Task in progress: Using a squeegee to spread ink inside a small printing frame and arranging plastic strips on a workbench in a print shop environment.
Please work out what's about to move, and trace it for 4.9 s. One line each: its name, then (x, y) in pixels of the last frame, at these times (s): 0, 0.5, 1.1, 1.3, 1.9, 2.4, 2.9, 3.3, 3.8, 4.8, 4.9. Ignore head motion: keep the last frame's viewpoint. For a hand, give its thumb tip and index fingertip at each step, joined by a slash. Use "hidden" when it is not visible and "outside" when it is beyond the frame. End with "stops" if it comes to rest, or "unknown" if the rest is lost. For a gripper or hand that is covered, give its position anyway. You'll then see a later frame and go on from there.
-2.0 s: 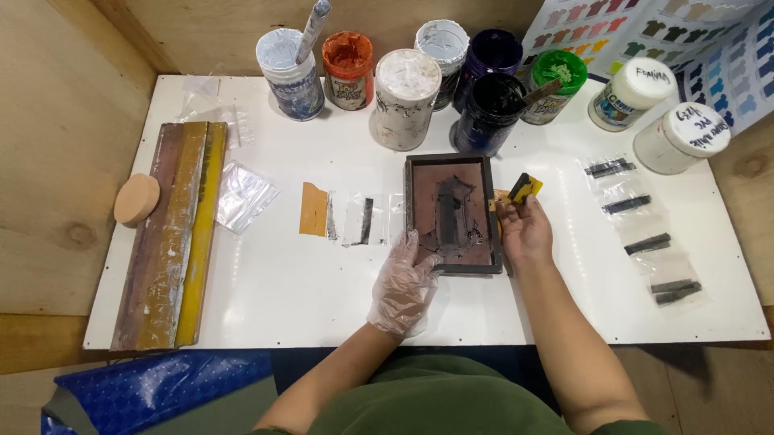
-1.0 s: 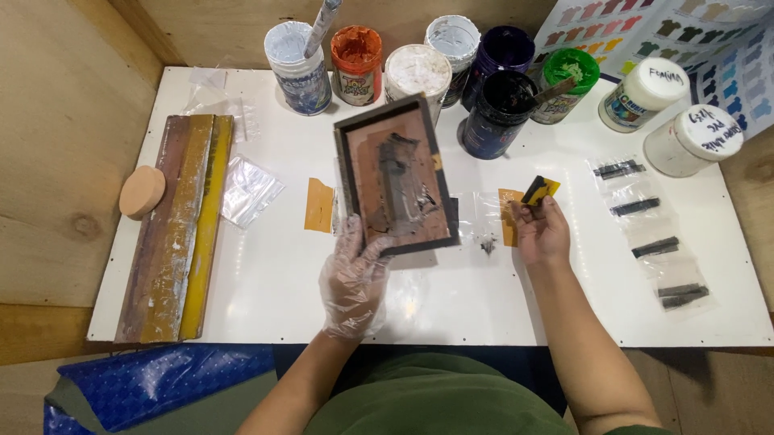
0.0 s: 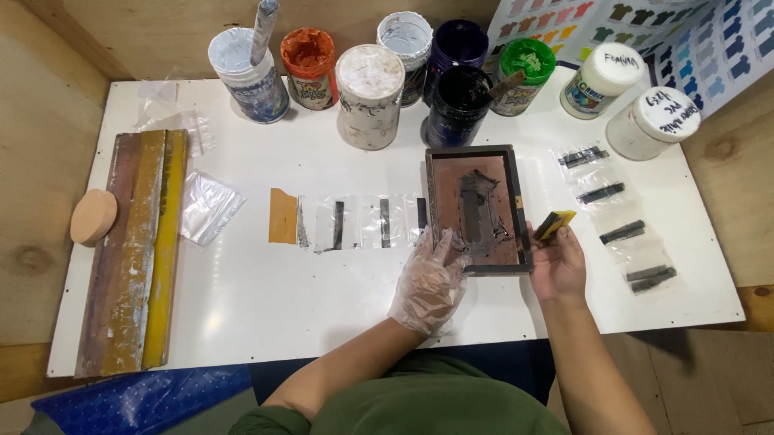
small yellow squeegee: (554, 225) (549, 227) (545, 225) (545, 224) (502, 197) (463, 191) (465, 234) (471, 230) (467, 223) (546, 157) (553, 172)
right hand: (564, 226)/(556, 221) (557, 228)/(549, 227) (554, 227)/(548, 226) (553, 226)/(547, 227) (509, 204)/(514, 196) (471, 197)/(470, 194) (481, 240)/(472, 232) (486, 235)/(480, 223) (482, 224)/(475, 213) (556, 166)/(552, 166) (559, 178)/(549, 181)

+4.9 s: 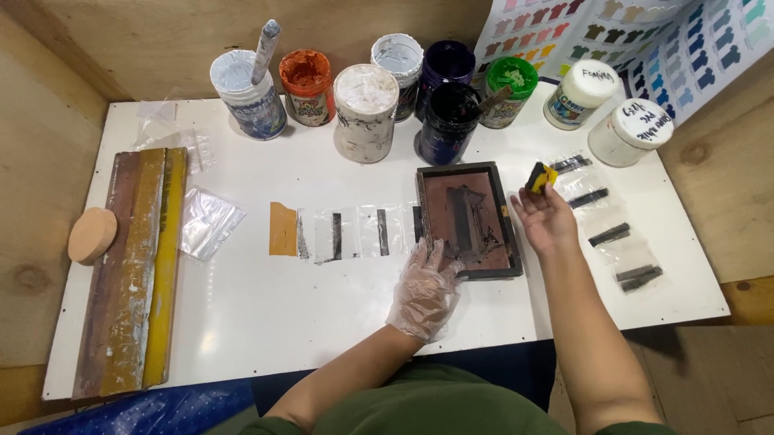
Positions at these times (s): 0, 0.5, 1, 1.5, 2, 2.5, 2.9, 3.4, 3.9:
small dark screen-printing frame: (468, 221) (467, 219) (462, 213) (454, 206) (441, 199) (455, 208) (465, 219) stops
small yellow squeegee: (542, 178) (539, 190) (522, 196) (521, 192) (523, 194) (561, 188) (492, 196) (477, 245) (481, 271)
left hand: (458, 286)/(460, 269) (459, 284)/(460, 267) (447, 280)/(448, 267) (438, 272)/(436, 252) (441, 271)/(435, 247) (445, 275)/(439, 251) (449, 293)/(453, 279) (450, 287)/(455, 267) (456, 278)/(455, 254)
right hand: (548, 184)/(539, 187) (543, 198)/(534, 193) (522, 205)/(494, 198) (521, 204)/(494, 194) (526, 204)/(505, 194) (568, 200)/(567, 193) (495, 209)/(503, 199) (494, 252)/(491, 247) (487, 287)/(488, 268)

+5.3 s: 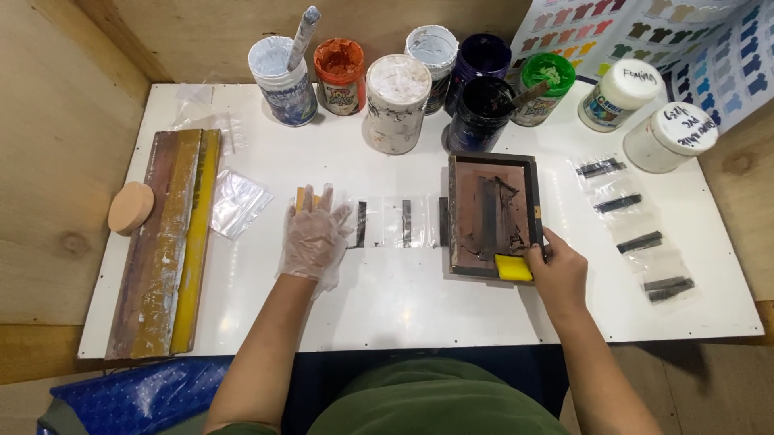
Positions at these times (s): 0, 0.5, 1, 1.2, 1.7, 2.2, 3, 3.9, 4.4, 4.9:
small dark screen-printing frame: (496, 216) (513, 208) (565, 205) (593, 203) (602, 209) (522, 241) (234, 235) (218, 248) (216, 242) (216, 242)
small yellow squeegee: (513, 267) (532, 262) (582, 264) (606, 266) (614, 276) (555, 301) (274, 270) (252, 282) stops
left hand: (349, 232)/(349, 213) (346, 231)/(347, 211) (344, 227)/(345, 207) (342, 226)/(344, 205) (433, 264)/(431, 257) (384, 216)/(384, 215) (199, 306)/(204, 308) (175, 293)/(172, 319) (317, 225)/(302, 209) (424, 216)/(415, 204)
right hand: (533, 247)/(540, 232) (551, 243)/(558, 226) (606, 247)/(614, 227) (633, 251)/(646, 229) (644, 257)/(655, 234) (568, 275)/(571, 250) (280, 240)/(282, 229) (263, 255)/(275, 227) (490, 216)/(490, 202) (504, 211)/(497, 197)

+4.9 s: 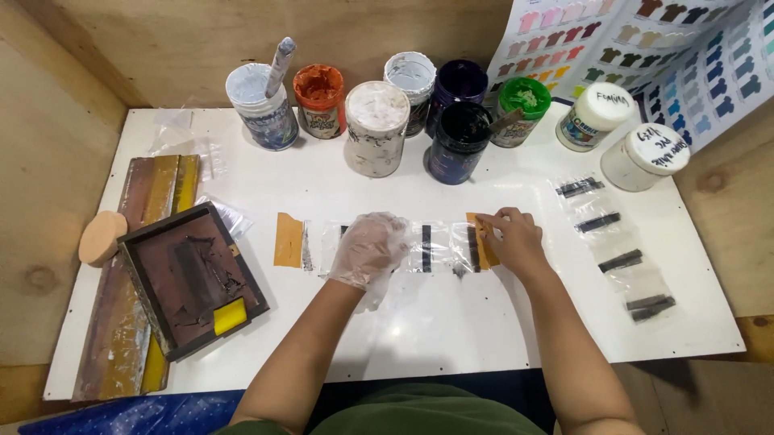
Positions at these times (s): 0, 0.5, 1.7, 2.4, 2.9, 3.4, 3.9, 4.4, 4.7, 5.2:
clear plastic strip with black bars: (412, 247) (414, 244) (620, 275) (648, 235) (615, 246) (617, 243) (611, 235) stops
left hand: (409, 241)/(400, 228) (414, 232)/(403, 220) (519, 299)/(529, 301) (555, 211)/(551, 208) (592, 159)/(580, 159) (611, 167)/(606, 171) (546, 201)/(549, 179) (159, 302)/(173, 308) (118, 333)/(123, 327) (138, 338)/(128, 340)
right hand: (489, 232)/(482, 218) (484, 230)/(483, 224) (723, 222)/(725, 212) outside (690, 310)/(699, 301) (677, 320)/(687, 310) (631, 288)/(631, 283) (432, 280)/(425, 276) (304, 287)/(304, 274) (275, 252)/(268, 247)

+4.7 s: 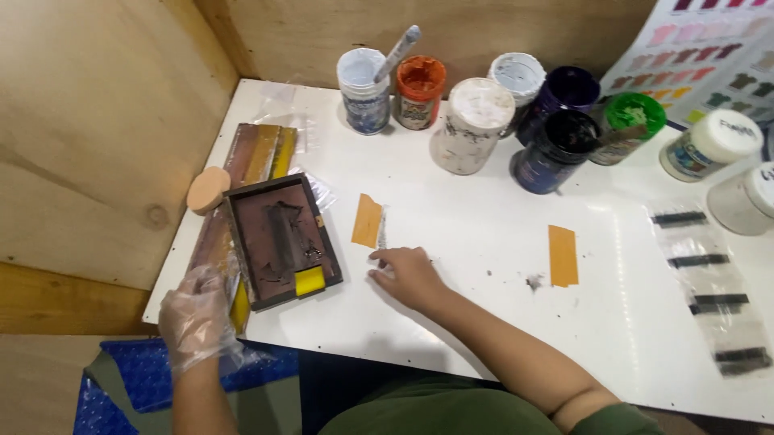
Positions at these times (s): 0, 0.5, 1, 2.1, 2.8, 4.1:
blank clear plastic strip: hidden hidden (315, 172) (336, 165) (458, 210) (472, 263)
left hand: (211, 281)/(213, 276) (221, 289)/(211, 289) (236, 253)/(241, 246) (341, 192)/(320, 165) (396, 218)/(380, 211) (448, 276)/(471, 227)
right hand: (371, 274)/(372, 261) (350, 235)/(343, 229) (330, 173)/(318, 153) (358, 169)/(356, 171) (532, 230)/(530, 229) (548, 284)/(559, 269)

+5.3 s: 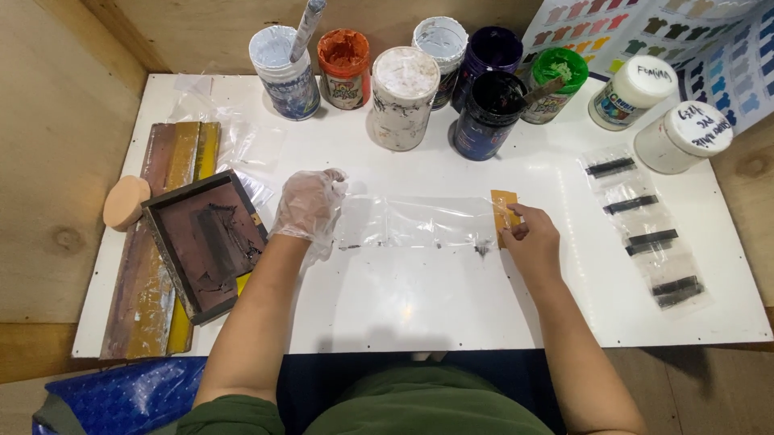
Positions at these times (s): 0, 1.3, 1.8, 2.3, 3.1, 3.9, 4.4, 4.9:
blank clear plastic strip: (417, 222) (435, 264) (453, 244) (417, 224) stops
left hand: (342, 194)/(347, 183) (447, 286)/(469, 217) (374, 258)/(370, 239) (333, 194)/(330, 199) (361, 268)/(356, 254) (350, 308)/(351, 272) stops
right hand: (506, 233)/(510, 209) (499, 253)/(518, 234) (560, 223)/(574, 209) (504, 235)/(502, 220) (470, 236)/(469, 213) (340, 243)/(332, 210) (351, 212)/(351, 191) (347, 209)/(338, 192)

